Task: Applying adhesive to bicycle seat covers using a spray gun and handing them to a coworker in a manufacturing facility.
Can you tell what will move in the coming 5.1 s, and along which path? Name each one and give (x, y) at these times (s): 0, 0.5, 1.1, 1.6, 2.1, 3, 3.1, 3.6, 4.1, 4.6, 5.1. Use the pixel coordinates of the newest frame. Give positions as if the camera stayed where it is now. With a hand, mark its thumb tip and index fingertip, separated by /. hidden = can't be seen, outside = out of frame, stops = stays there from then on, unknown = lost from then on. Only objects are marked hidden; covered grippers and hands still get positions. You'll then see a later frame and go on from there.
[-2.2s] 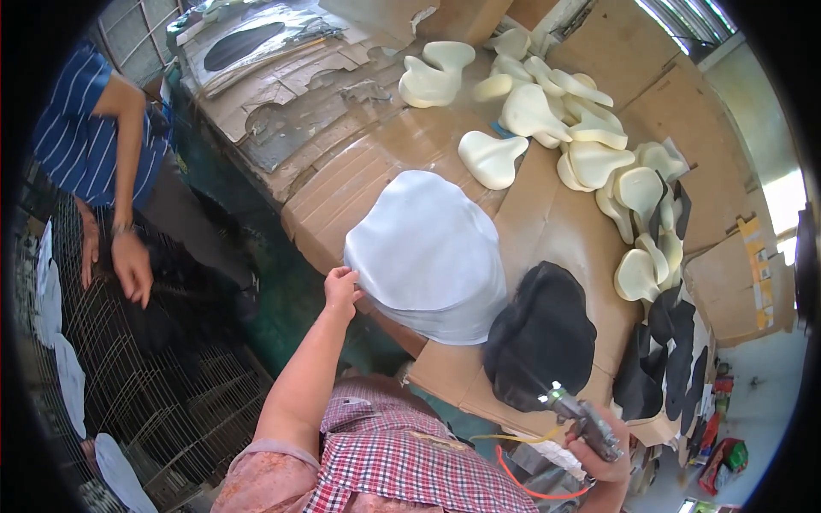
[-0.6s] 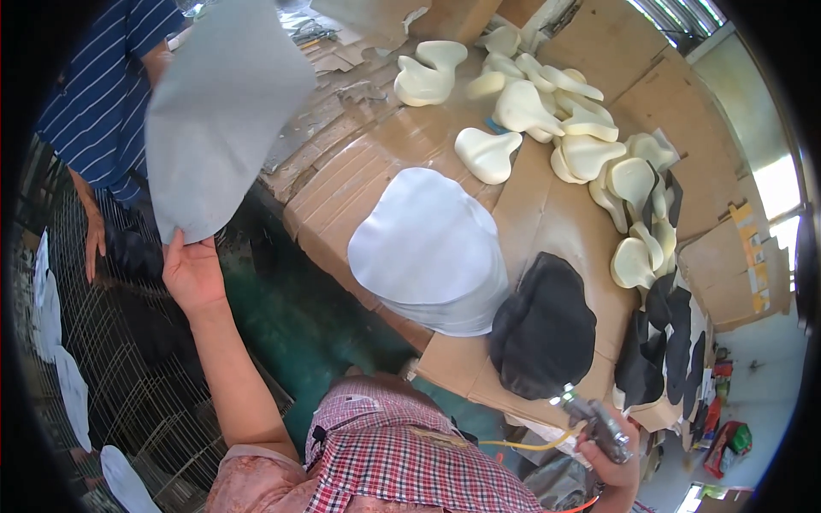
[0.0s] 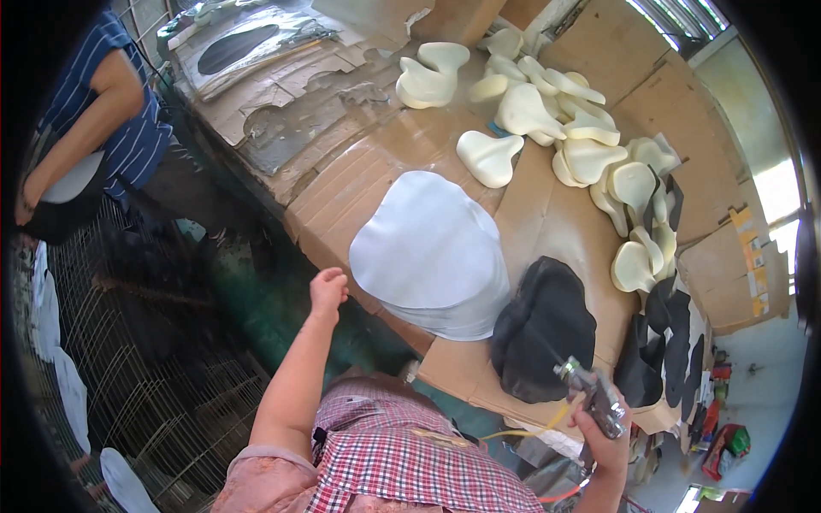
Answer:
metal spray gun: (599, 396) (585, 408) (594, 419) (594, 390) (587, 420) (604, 403) (589, 413) (590, 380) (589, 407) (597, 396) (613, 409)
white-backed seat cover: (423, 240) (427, 238) (430, 240) (433, 239) (313, 255) (224, 165) (203, 164) (81, 249) stops
white-backed seat cover: hidden hidden hidden hidden (428, 239) (428, 239) (428, 239) (429, 240) (429, 241) (429, 234) (227, 214)
left hand: (345, 278)/(342, 270) (363, 280)/(358, 279) (364, 269)/(356, 265) (378, 271)/(370, 254) (216, 206)/(219, 187) (164, 226)/(160, 210) (162, 226)/(165, 217) (366, 279)/(355, 275) (370, 276)/(361, 269) (378, 259)/(371, 242) (179, 196)/(175, 181)
right hand: (583, 411)/(597, 376) (568, 434)/(572, 392) (581, 435)/(588, 398) (576, 413)/(587, 373) (570, 444)/(577, 403) (579, 424)/(594, 387) (572, 433)/(584, 392) (567, 412)/(579, 366) (575, 432)/(582, 391) (580, 421)/(593, 379) (592, 432)/(601, 395)

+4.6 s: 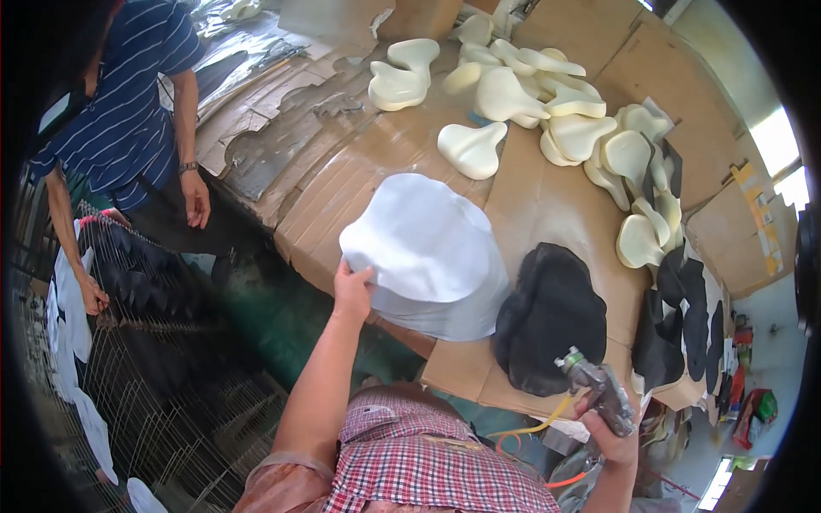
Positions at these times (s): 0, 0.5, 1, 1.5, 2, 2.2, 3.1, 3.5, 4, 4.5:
metal spray gun: (603, 391) (619, 406) (589, 387) (598, 402) (593, 418) (593, 383) (594, 372) (577, 355) (594, 369) (622, 400)
white-backed seat cover: (417, 237) (213, 245) (192, 205) (114, 385) stops
white-backed seat cover: hidden (411, 246) (411, 246) (415, 244) (418, 244) (418, 245) (432, 232) (257, 279) (108, 410) (134, 325)
left hand: (370, 268)/(362, 252) (166, 235)/(162, 221) (152, 258)/(145, 247) (353, 283)/(344, 277) (364, 290)/(348, 285) (366, 290)/(358, 289) (408, 250)/(393, 235) (282, 251)/(264, 227) (148, 315)/(132, 299) (111, 308)/(110, 296)
right hand: (585, 420)/(599, 373) (597, 433)/(606, 391) (565, 419)/(585, 364) (578, 431)/(589, 383) (581, 442)/(582, 399) (579, 415)/(589, 370) (588, 398)/(589, 366) (581, 376)/(577, 352) (587, 387)/(588, 351) (598, 426)/(609, 382)

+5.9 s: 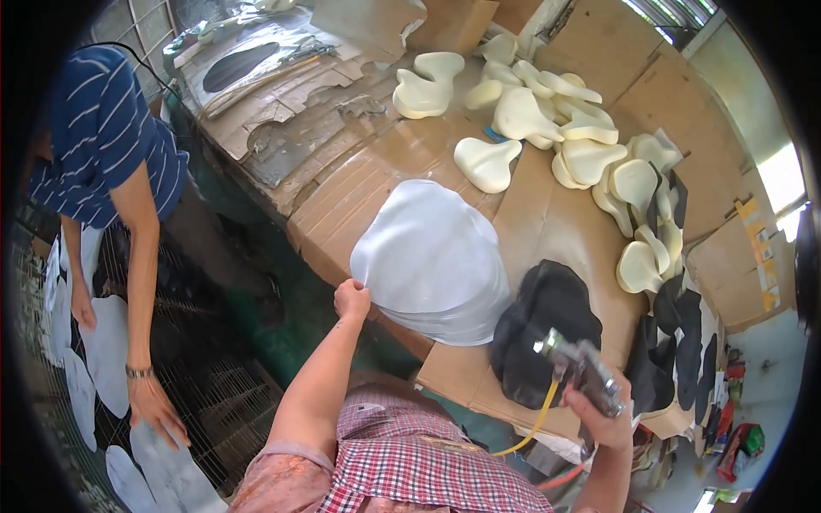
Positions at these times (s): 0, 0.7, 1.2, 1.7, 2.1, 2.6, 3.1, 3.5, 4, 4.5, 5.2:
metal spray gun: (586, 372) (590, 392) (595, 393) (608, 391) (569, 407) (591, 412) (589, 388) (591, 399) (608, 382) (584, 390) (594, 429)
white-backed seat cover: (425, 246) (425, 244) (421, 247) (247, 255) (181, 249) (179, 190) (56, 151) (56, 151) (56, 151) (56, 151) hidden
white-backed seat cover: hidden hidden hidden (425, 248) (425, 248) (425, 248) (427, 246) (429, 244) (428, 246) (435, 244) (215, 275)
left hand: (365, 290)/(360, 288) (373, 283)/(365, 271) (379, 272)/(374, 255) (209, 247)/(201, 221) (141, 244)/(128, 228) (148, 253)/(146, 237) (357, 283)/(348, 276) (359, 281)/(354, 278) (363, 276)/(355, 274) (375, 251)/(376, 249) (131, 259)/(139, 243)
right hand: (570, 400)/(580, 352) (573, 419)/(584, 375) (579, 419)/(592, 374) (594, 415)/(604, 371) (558, 436)/(564, 387) (579, 433)/(587, 392) (569, 418)/(577, 373) (571, 429)/(578, 387) (588, 406)/(603, 365) (568, 414)/(580, 371) (578, 453)/(586, 410)

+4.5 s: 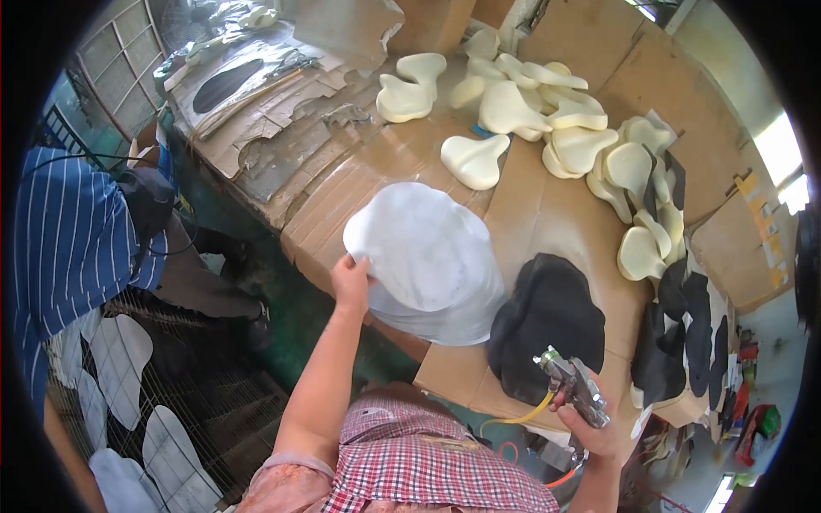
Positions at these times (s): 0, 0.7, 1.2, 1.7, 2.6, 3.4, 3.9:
metal spray gun: (577, 387) (588, 428) (591, 388) (584, 382) (575, 400) (587, 392) (605, 414)
white-backed seat cover: (418, 246) (194, 291) (181, 307) (159, 238) (103, 403) stops
white-backed seat cover: hidden (409, 249) (409, 249) (409, 249) (418, 248) (381, 235) (207, 241)
left hand: (365, 258)/(367, 255) (132, 280)/(138, 265) (121, 292)/(128, 279) (116, 291)/(118, 276) (363, 290)/(358, 286) (334, 234)/(328, 215) (163, 248)/(165, 234)
right hand: (561, 413)/(572, 367) (571, 453)/(579, 408) (568, 413)/(586, 368) (563, 415)/(578, 363) (556, 435)/(565, 384) (571, 421)/(583, 372) (582, 441)/(598, 396)

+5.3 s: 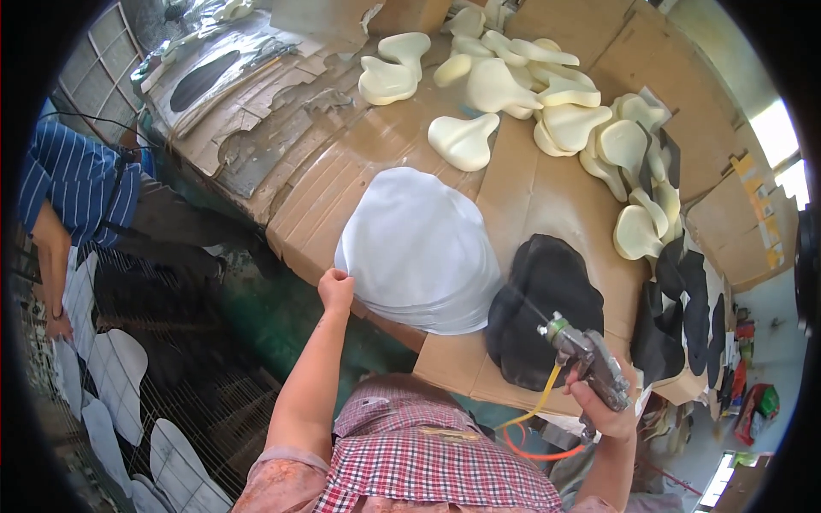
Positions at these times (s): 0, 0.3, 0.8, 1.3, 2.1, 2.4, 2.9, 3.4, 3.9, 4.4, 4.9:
metal spray gun: (591, 362) (598, 382) (591, 375) (582, 411) (596, 374) (591, 406) (589, 379) (603, 388) (588, 406) (587, 411) (564, 423)
white-backed seat cover: (412, 237) (412, 236) (410, 236) (234, 251) (53, 255) (53, 255) (53, 255) hidden hidden hidden hidden
white-backed seat cover: hidden hidden hidden (411, 238) (411, 238) (412, 238) (412, 238) (414, 238) (414, 236) (248, 220) (66, 243)
left hand: (347, 279)/(344, 278) (350, 273)/(340, 268) (362, 274)/(354, 257) (189, 233)/(187, 213) (292, 261)/(286, 254) (349, 282)/(340, 276) (347, 276)/(339, 276) (356, 278)/(352, 273) (367, 272)/(356, 261) (191, 217)/(188, 199) (158, 255)/(162, 242)
right hand: (573, 390)/(585, 342) (574, 419)/(583, 376) (578, 404)/(588, 356) (567, 445)/(571, 398) (575, 399)/(593, 350) (575, 435)/(585, 389) (574, 409)/(583, 361) (586, 418)/(594, 374) (574, 432)/(580, 391) (572, 441)/(577, 398) (548, 456)/(548, 410)

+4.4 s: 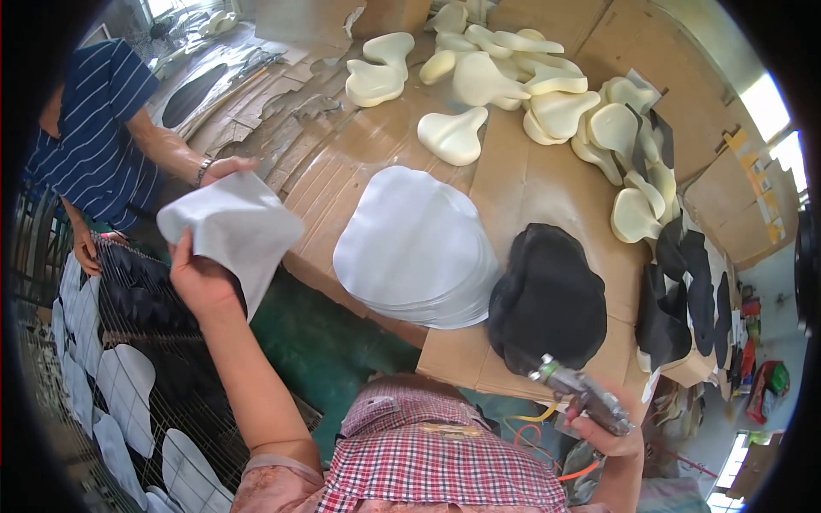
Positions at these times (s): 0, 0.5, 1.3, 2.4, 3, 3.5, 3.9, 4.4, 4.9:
metal spray gun: (589, 396) (566, 409) (603, 359) (578, 396) (576, 395) (585, 393) (576, 417) (595, 377) (587, 382)
white-backed seat cover: (237, 228) (68, 263) (68, 263) (68, 263) (68, 263) (68, 263) (68, 263) hidden hidden
white-backed seat cover: (408, 235) (408, 235) (408, 236) (408, 233) (408, 232) (253, 239) (189, 186) (85, 308) (85, 308)
left hand: (186, 231)/(182, 213) (157, 270)/(160, 257) (338, 267)/(333, 255) (350, 269)/(345, 257) (352, 267)/(348, 254) (206, 222)/(210, 197) (166, 253)/(160, 237) (306, 265)/(302, 256) (340, 273)/(336, 266)
right hand: (575, 428)/(578, 384) (552, 444)/(549, 397) (583, 391)/(596, 334) (567, 426)/(574, 380) (570, 420)/(572, 377) (575, 427)/(575, 380) (564, 447)/(561, 404) (578, 405)/(588, 361) (577, 411)/(579, 368)

